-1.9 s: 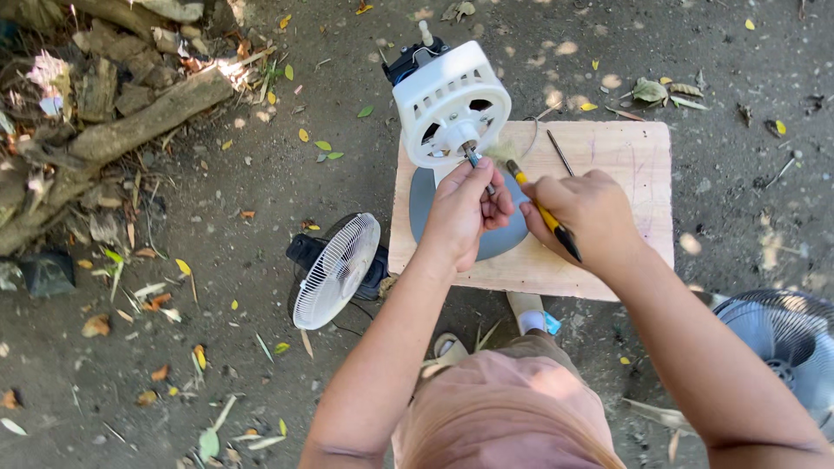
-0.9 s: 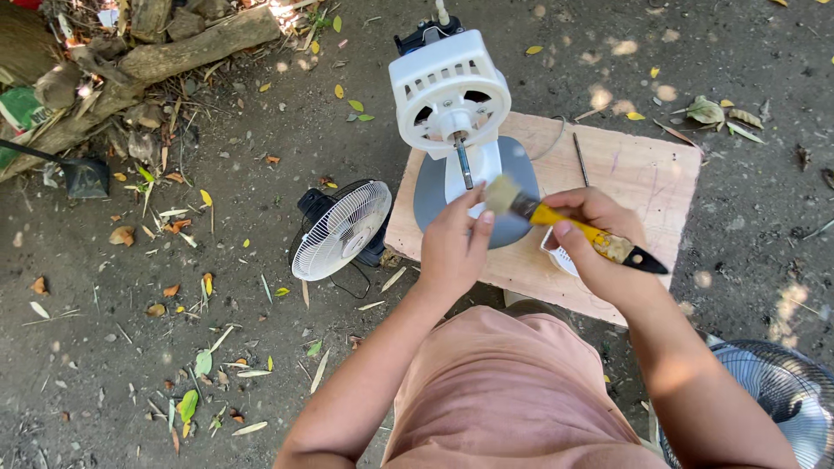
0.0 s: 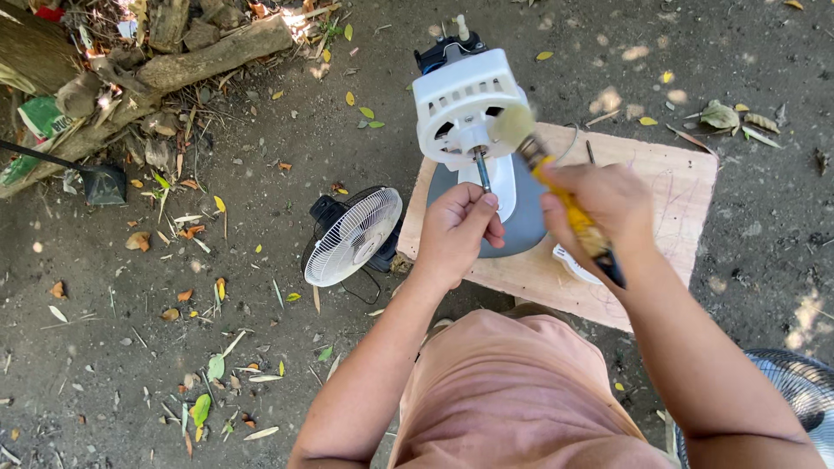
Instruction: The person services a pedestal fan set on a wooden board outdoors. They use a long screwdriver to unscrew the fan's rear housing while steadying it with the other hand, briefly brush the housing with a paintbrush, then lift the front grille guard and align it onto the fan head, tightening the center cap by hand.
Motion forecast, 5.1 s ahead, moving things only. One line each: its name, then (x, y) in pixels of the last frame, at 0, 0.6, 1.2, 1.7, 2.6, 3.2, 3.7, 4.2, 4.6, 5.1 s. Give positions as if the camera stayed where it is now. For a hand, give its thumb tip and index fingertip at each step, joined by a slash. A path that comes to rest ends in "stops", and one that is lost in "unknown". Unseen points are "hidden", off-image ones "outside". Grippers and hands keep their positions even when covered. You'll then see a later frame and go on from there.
yellow-handled paintbrush: (563, 198) (475, 202) (482, 193) (483, 186) (386, 251) (386, 207) (481, 147) outside (473, 10) (638, 182)
left hand: (491, 197)/(495, 211) (432, 199)/(439, 211) (441, 177)/(442, 191) (443, 168)/(441, 186) (339, 152)/(337, 147) (298, 37)/(303, 31) (307, 34)/(309, 28) (308, 36)/(292, 8) (282, 19)/outside outside
right hand: (537, 199)/(536, 182) (462, 206)/(451, 185) (458, 195)/(451, 174) (461, 200)/(454, 170) (374, 263)/(368, 237) (395, 230)/(380, 196) (483, 171)/(471, 135) outside (491, 72)/(482, 23) (632, 203)/(609, 161)

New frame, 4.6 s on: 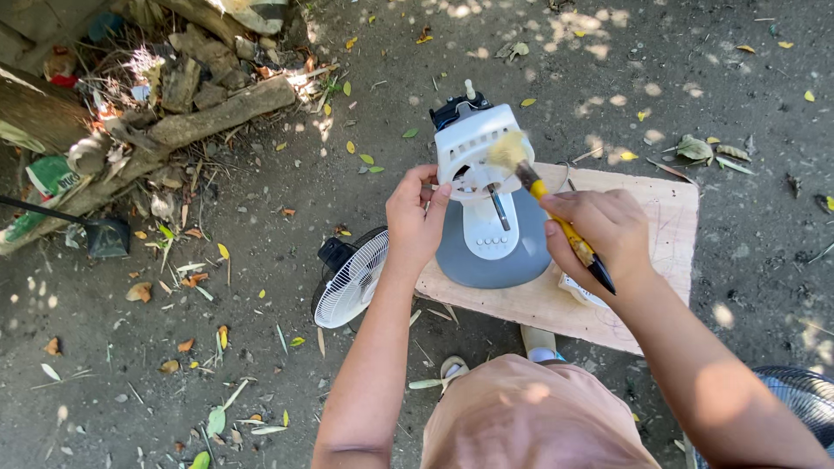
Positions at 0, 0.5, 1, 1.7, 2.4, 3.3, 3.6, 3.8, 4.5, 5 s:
yellow-handled paintbrush: (551, 211) (613, 183) (605, 201) (594, 183) (507, 269) (538, 334) (784, 292) (763, 271) outside outside
left hand: (447, 186)/(439, 172) (473, 174)/(463, 161) (476, 183)/(462, 174) (466, 180)/(462, 163) (459, 174)/(458, 155) (432, 188)/(430, 171) (474, 268)/(466, 260) (574, 327)/(570, 319) (669, 319)/(663, 316) (706, 327)/(697, 331)
right hand: (557, 228)/(556, 217) (607, 264)/(596, 247) (627, 288)/(620, 271) (599, 253)/(597, 235) (509, 263)/(510, 247) (521, 286)/(522, 270) (704, 292)/(705, 279) (700, 315)/(682, 280) (745, 327)/(725, 283) (794, 371)/(785, 322)

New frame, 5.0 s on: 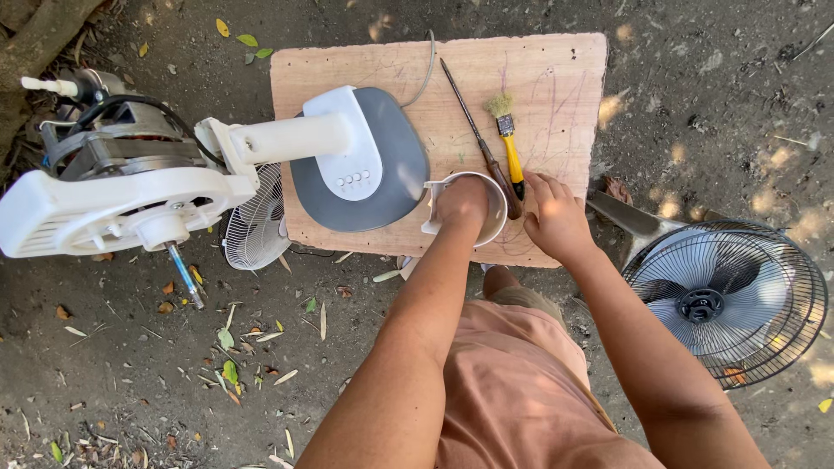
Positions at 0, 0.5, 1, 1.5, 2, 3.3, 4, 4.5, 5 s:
long screwdriver with brown handle: (482, 142) (482, 142) (518, 100) (628, 17) (550, 185) (459, 240) (475, 249) (485, 262) (478, 247)
small metal screw: hidden hidden hidden hidden hidden (317, 65) (338, 70) (367, 70) (358, 47)
left hand: (472, 189)/(473, 192) (515, 228)/(505, 219) (383, 265)/(382, 259) (304, 154)/(279, 134) (291, 77)/(286, 61) (304, 65)/(308, 64) (326, 73)/(332, 74) (363, 85)/(362, 75) (354, 71)/(373, 61)
right hand: (534, 218)/(527, 172) (539, 217)/(543, 200) (537, 183)/(559, 159) (656, 120)/(638, 101) (593, 309)/(590, 275) (503, 336)/(522, 322) (511, 355)/(528, 342) (504, 364)/(545, 335) (499, 351)/(531, 341)

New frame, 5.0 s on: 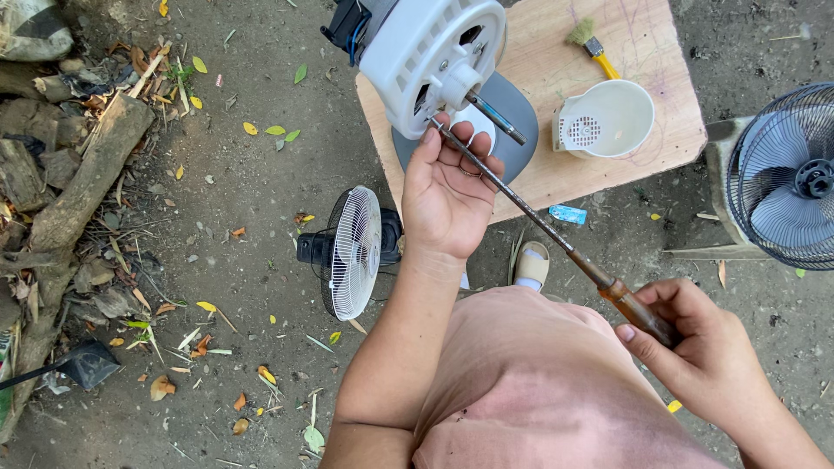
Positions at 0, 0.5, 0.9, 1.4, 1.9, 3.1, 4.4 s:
long screwdriver with brown handle: (563, 244) (553, 244) (560, 242) (559, 253) (556, 258) (577, 266) (549, 256)
small metal screw: (430, 119) (417, 119) (422, 116) (417, 134) (418, 145) (443, 141) hidden
left hand: (431, 137)/(443, 125) (418, 132)/(430, 124) (420, 129)/(432, 123) (415, 143)/(428, 140) (416, 156)/(429, 153) (448, 187)/(456, 181) (423, 148)/(391, 119)
right hand: (619, 330)/(643, 311) (616, 338)/(630, 312) (626, 340)/(633, 312) (631, 355)/(638, 325) (635, 349)/(625, 331) (644, 367)/(649, 333) (595, 349)/(615, 321)

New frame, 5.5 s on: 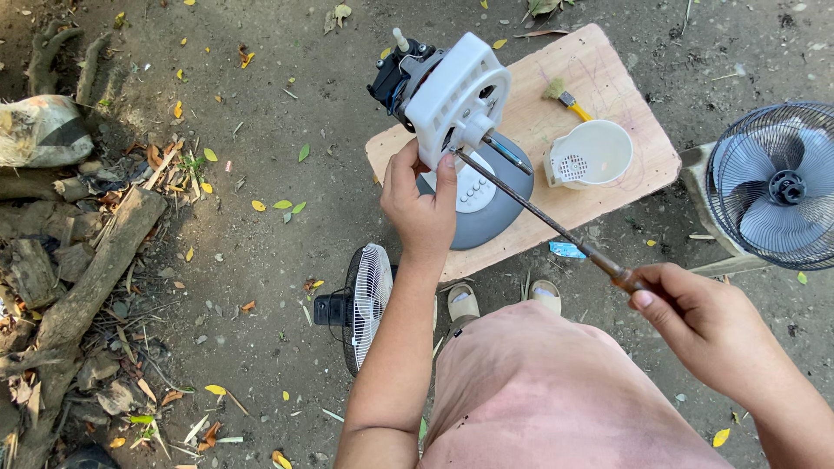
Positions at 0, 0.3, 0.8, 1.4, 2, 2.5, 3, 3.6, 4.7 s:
long screwdriver with brown handle: (573, 241) (573, 236) (574, 229) (585, 202) (580, 180) (562, 160) (562, 150) (573, 175) (577, 196)
left hand: (450, 157)/(427, 140) (448, 155)/(427, 139) (447, 156)/(428, 136) (450, 140)/(431, 122) (444, 121)/(426, 102) (439, 102)/(420, 84) (443, 97)/(422, 81) (492, 131)/(500, 120) (506, 121)/(514, 123)
right hand: (636, 300)/(634, 284) (626, 302)/(650, 287) (619, 294)/(650, 278) (638, 267)/(664, 254) (643, 233)/(662, 223) (613, 204)/(625, 188) (617, 188)/(639, 196) (613, 192)/(615, 220) (631, 219)/(601, 237)

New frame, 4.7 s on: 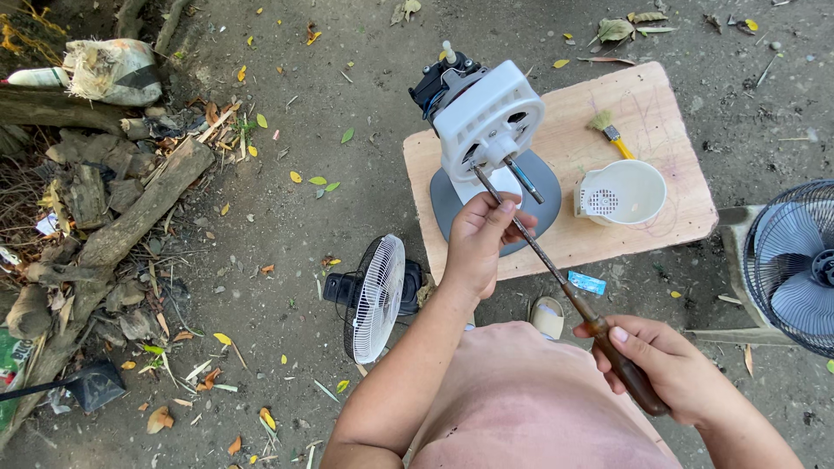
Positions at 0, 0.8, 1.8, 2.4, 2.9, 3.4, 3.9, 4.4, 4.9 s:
long screwdriver with brown handle: (567, 287) (571, 287) (569, 291) (570, 281) (568, 269) (560, 265) (559, 267) (557, 269) (552, 274)
left hand: (510, 204)/(517, 205) (509, 199)/(515, 211) (510, 203)/(511, 209) (503, 188)/(508, 188) (482, 168)/(494, 168) (459, 151)/(475, 146) (456, 149)/(471, 148) (453, 152)/(468, 151) (453, 156)/(469, 155)
right hand: (612, 327)/(582, 332) (613, 347)/(606, 347) (613, 338)/(595, 345) (606, 318)/(592, 328) (611, 299)/(579, 312) (604, 301)/(578, 308) (600, 301)/(582, 310) (605, 311)/(581, 307) (597, 333)/(587, 303)

